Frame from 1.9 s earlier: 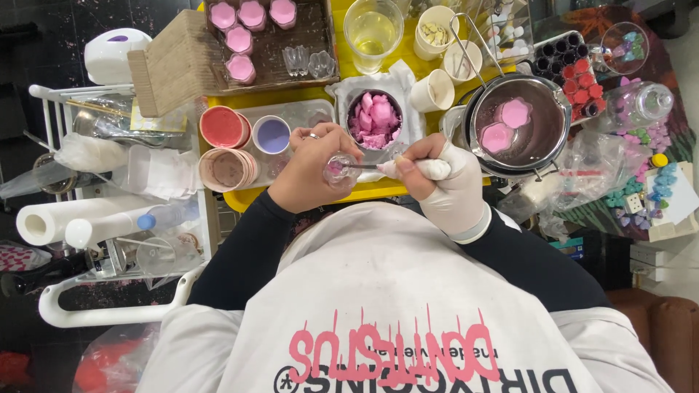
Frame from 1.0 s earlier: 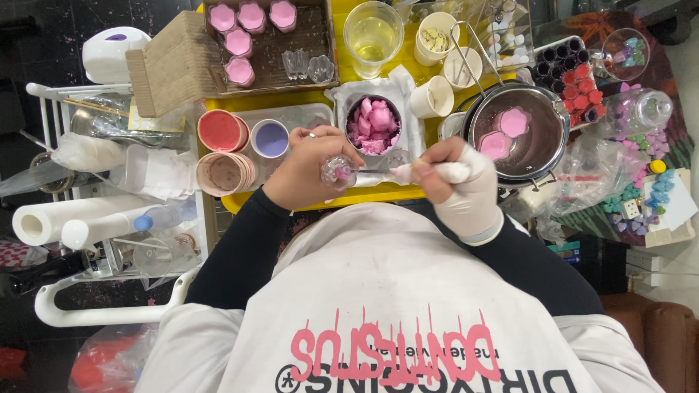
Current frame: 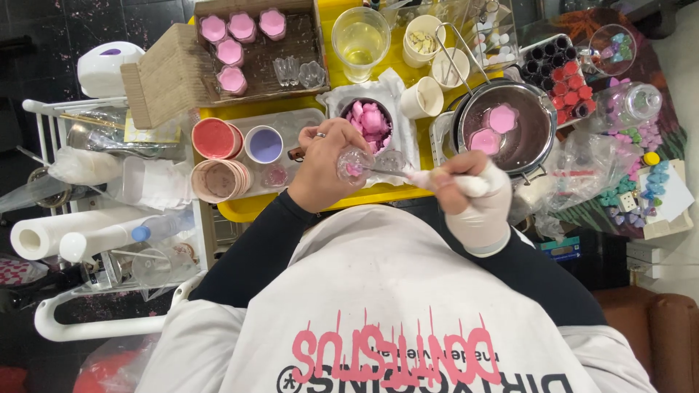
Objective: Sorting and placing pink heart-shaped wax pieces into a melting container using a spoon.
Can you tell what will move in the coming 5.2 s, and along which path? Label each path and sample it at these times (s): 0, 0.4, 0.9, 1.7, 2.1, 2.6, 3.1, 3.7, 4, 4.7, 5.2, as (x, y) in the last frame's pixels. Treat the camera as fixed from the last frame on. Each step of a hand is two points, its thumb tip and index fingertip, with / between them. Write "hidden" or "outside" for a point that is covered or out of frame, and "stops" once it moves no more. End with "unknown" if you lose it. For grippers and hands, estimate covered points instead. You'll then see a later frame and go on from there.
clear flower-shaped plastic mold: (354, 165) (351, 166) (346, 166) (346, 170) (347, 167) (344, 170) (344, 171) (348, 179) (347, 184) (342, 177) (338, 183)
metal spoon with white wrapped handle: (421, 178) (408, 187) (426, 183) (408, 183) (405, 183) (394, 188) (428, 178) (388, 193) (398, 196) (400, 185) (397, 180)
left hand: (366, 174)/(362, 154) (364, 168)/(353, 147) (360, 173)/(349, 150) (356, 176)/(348, 150) (349, 184)/(363, 155) (355, 179)/(357, 160) (357, 178)/(359, 156) (355, 188)/(359, 168) (355, 201)/(362, 178) (349, 190)/(359, 176) (345, 212)/(354, 175)
right hand: (442, 180)/(446, 178) (425, 187)/(430, 188) (448, 183)/(454, 181) (426, 181)/(432, 182) (412, 183)/(422, 186) (404, 184)/(412, 189) (447, 174)/(454, 177) (389, 195)/(405, 196) (409, 197)/(423, 196) (407, 186)/(423, 186) (407, 185)/(414, 183)

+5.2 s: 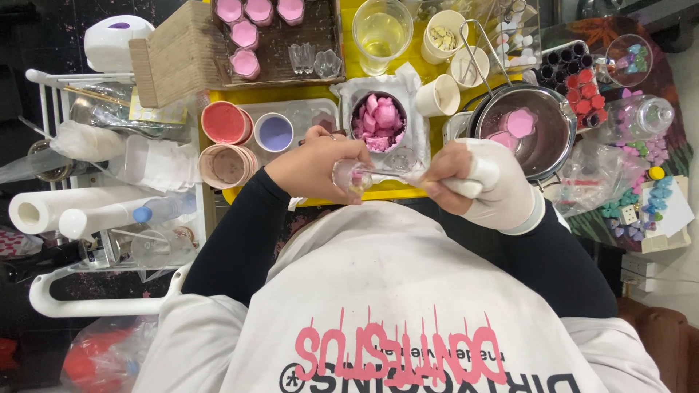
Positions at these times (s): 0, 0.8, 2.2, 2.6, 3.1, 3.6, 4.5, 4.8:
clear flower-shaped plastic mold: (351, 177) (348, 182) (369, 154) (368, 155) (368, 156) (368, 152) stops
metal spoon with white wrapped handle: (415, 178) (414, 185) (426, 165) (435, 171) (425, 167) (440, 170) (432, 156) (439, 160)
left hand: (355, 207)/(368, 170) (342, 206)/(361, 186) (394, 161)/(376, 140) (393, 163)/(377, 143) (391, 164)/(374, 141) (383, 161)/(366, 134) stops
right hand: (424, 184)/(433, 182) (424, 200)/(431, 190) (438, 157)/(449, 162) (458, 161)/(466, 168) (441, 157)/(451, 162) (460, 159)/(468, 165) (455, 143)/(462, 151) (463, 148)/(471, 154)

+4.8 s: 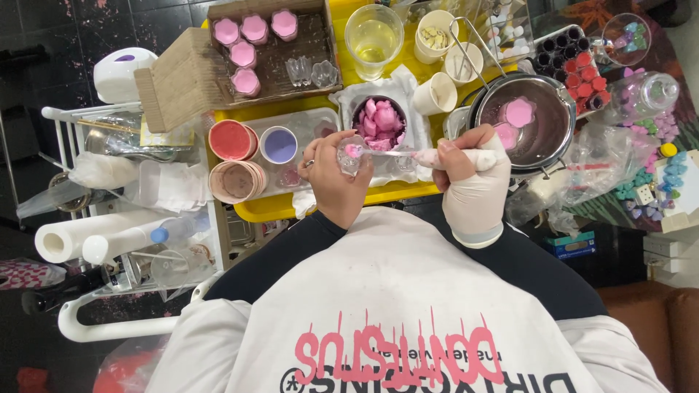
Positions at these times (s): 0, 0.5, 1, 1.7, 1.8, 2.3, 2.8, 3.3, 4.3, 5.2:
clear flower-shaped plastic mold: (353, 155) (350, 154) (351, 156) (346, 158) (345, 158) (352, 164) (354, 171) (354, 167) (352, 175) (348, 176)
metal spoon with white wrapped handle: (425, 157) (424, 154) (435, 145) (467, 165) (466, 166) (433, 167) (401, 163) (413, 164) (380, 191) (387, 171)
left hand: (369, 162)/(353, 135) (372, 161)/(353, 135) (369, 163)/(349, 132) (346, 162)/(347, 142) (345, 164)/(347, 142) (337, 169)/(358, 153) (337, 171)/(363, 161) (341, 171)/(363, 155) (335, 176)/(353, 165) (335, 178)/(349, 163)
right hand: (447, 143)/(456, 148) (445, 139)/(455, 145) (460, 134)/(471, 136) (497, 162)/(505, 158) (493, 165)/(499, 164) (458, 181)/(453, 170) (404, 176)/(408, 166) (422, 179)/(425, 171) (391, 217)/(383, 203) (394, 187)/(390, 176)

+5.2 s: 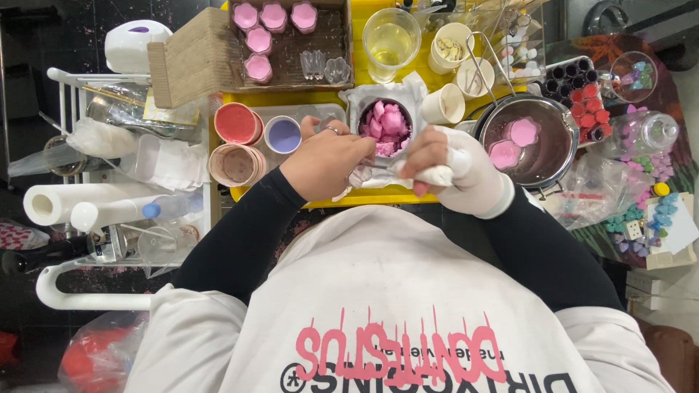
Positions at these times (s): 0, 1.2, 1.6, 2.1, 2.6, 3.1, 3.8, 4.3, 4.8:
clear flower-shaped plastic mold: (360, 172) (360, 171) (360, 168) (363, 156) (356, 163) (299, 92) hidden hidden hidden
metal spoon with white wrapped handle: (404, 170) (396, 169) (424, 177) (445, 182) (478, 165) (449, 182) (454, 176) (449, 175) (450, 170)
left hand: (347, 173)/(363, 159) (342, 170)/(364, 155) (339, 168)/(363, 156) (346, 166)/(366, 146) (370, 167)/(362, 146) (305, 119)/(299, 79) (309, 83)/(292, 67) (306, 81)/(326, 69) (312, 88)/(328, 54)
right hand: (409, 187)/(407, 175) (396, 187)/(395, 172) (422, 198)/(426, 184) (452, 210)/(454, 193) (502, 172)/(504, 168) (465, 189)/(471, 184) (467, 183)/(471, 178) (460, 181)/(465, 175) (459, 179)/(464, 172)

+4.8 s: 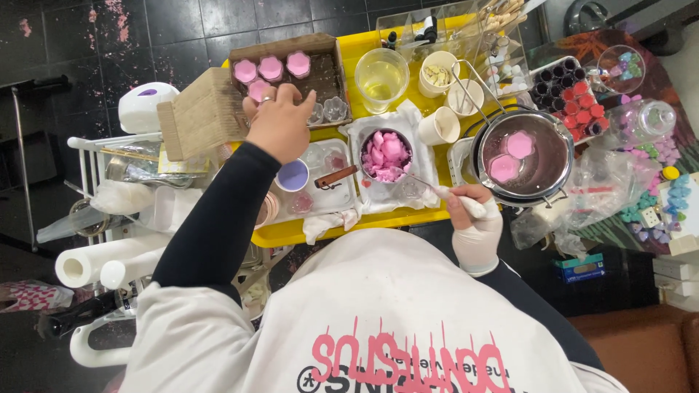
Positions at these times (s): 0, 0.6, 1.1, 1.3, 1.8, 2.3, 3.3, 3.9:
metal spoon with white wrapped handle: (442, 192) (427, 203) (423, 204) (423, 206) (435, 206) (437, 190) (430, 202) (430, 194)
left hand: (301, 128)/(313, 95) (349, 183)/(339, 162) (334, 172)/(334, 169) stops
right hand: (452, 200)/(456, 192) (429, 216)/(421, 205) (428, 220)/(421, 212) (425, 225)/(423, 217) (436, 223)/(437, 212) (440, 193)/(446, 189) (434, 207)/(437, 203) (436, 194)/(440, 194)

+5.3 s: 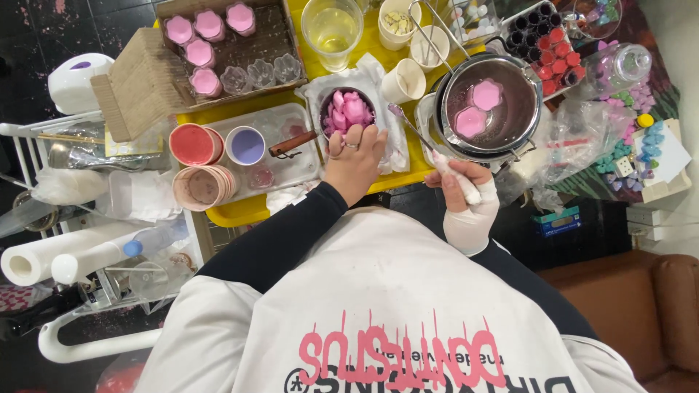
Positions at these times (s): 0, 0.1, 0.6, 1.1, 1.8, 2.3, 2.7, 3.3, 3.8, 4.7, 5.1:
metal spoon with white wrapped handle: (436, 157) (439, 162) (434, 162) (425, 159) (429, 155) (430, 154) (428, 155) (431, 156) (423, 158) (417, 155) (415, 156)
left hand: (378, 166)/(384, 133) (376, 165)/(378, 139) (357, 185)/(347, 159) (358, 176)/(325, 159) (363, 162)/(362, 151) (359, 176)/(360, 160) (354, 159)/(362, 139) (372, 166)/(367, 160) (353, 147)/(355, 144) (346, 146)/(358, 140) (354, 131)/(351, 132)
right hand: (449, 178)/(454, 166) (450, 182)/(456, 170) (444, 181)/(449, 169) (434, 179)/(438, 166) (438, 178)/(446, 164) (440, 178)/(447, 164) (437, 179)/(445, 165) (440, 180)/(448, 168) (431, 180)/(437, 166) (422, 176)/(426, 163) (421, 177)/(425, 164)

